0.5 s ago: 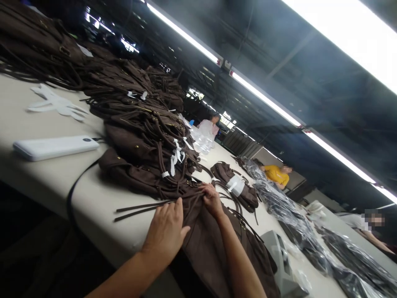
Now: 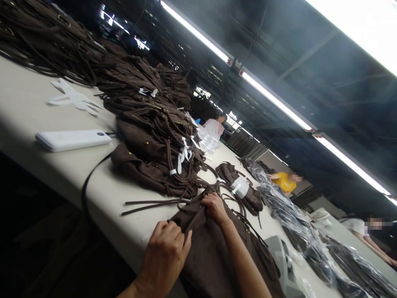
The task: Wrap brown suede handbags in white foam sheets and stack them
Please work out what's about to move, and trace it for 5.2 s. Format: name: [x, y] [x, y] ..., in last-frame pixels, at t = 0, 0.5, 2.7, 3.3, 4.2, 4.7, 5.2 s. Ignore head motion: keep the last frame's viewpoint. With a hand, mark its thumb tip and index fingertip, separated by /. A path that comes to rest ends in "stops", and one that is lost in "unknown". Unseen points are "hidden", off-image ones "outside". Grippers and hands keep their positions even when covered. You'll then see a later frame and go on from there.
brown suede handbag: [214, 252] [212, 253] [214, 243] [214, 248] [210, 236] [217, 245] [224, 221]
left hand: [188, 228]/[185, 244] [177, 233]/[185, 230] unknown
right hand: [209, 204]/[204, 208] [209, 201]/[205, 204] [204, 185]/[207, 180] [199, 184]/[205, 181] outside outside [265, 295]/[256, 265]

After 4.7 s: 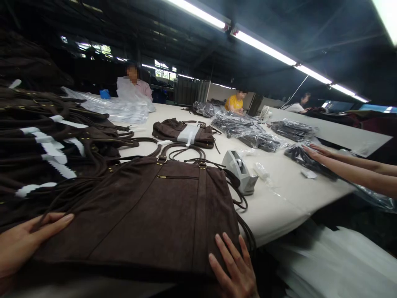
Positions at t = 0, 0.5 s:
brown suede handbag: [152, 215] [158, 185]
right hand: [220, 273]/[209, 257] [220, 206]/[203, 194]

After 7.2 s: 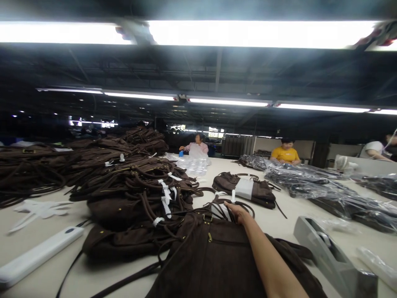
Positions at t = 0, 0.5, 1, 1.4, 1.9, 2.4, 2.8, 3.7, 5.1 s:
white foam sheet: [222, 212] [234, 204] [250, 194] [239, 253] [242, 258] [252, 270] [255, 268] [252, 282] [277, 280]

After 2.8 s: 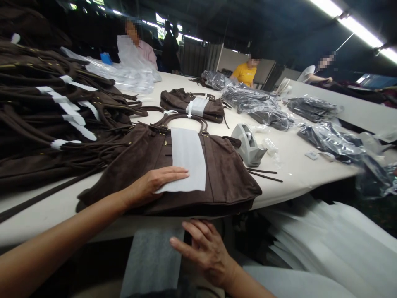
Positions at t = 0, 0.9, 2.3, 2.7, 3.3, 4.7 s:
white foam sheet: [187, 164] [185, 173] [201, 167] [185, 170] [173, 172] [179, 170]
right hand: [192, 246]/[173, 242] [215, 202]/[210, 212] [212, 193]/[201, 193] [206, 183]/[197, 190] [180, 161]/[184, 171] [186, 172]/[192, 172]

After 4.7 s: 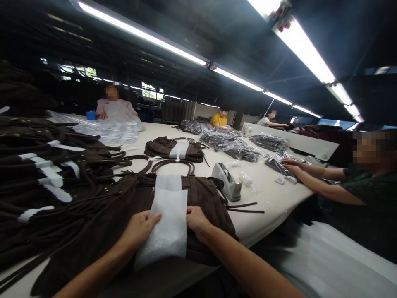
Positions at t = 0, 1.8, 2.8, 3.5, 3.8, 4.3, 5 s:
left hand: [165, 212]/[162, 223] [156, 215]/[153, 227] [153, 210]/[153, 219] [151, 227]/[150, 217] [147, 223]/[147, 215] [149, 219]/[153, 220] [163, 232]/[173, 226]

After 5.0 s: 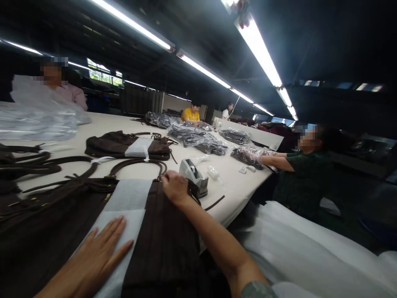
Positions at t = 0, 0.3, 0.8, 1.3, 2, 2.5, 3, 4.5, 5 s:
white foam sheet: [119, 228] [119, 234] [120, 231] [122, 227] [117, 237] [115, 238] [117, 236] [121, 231] [116, 236]
piece of clear tape: hidden hidden [199, 168] [207, 188] [131, 211] [126, 217] [123, 221] hidden hidden
piece of clear tape: hidden hidden hidden hidden hidden hidden hidden [206, 192] [123, 214]
left hand: [109, 253]/[126, 241] [127, 241]/[122, 219] unknown
right hand: [165, 177]/[164, 177] [199, 174]/[202, 179] [200, 168]/[202, 170] [208, 188]/[210, 195] [134, 202]/[134, 204] [128, 211]/[134, 205] [122, 225]/[134, 223] [208, 191]/[207, 196] [123, 205]/[127, 207]

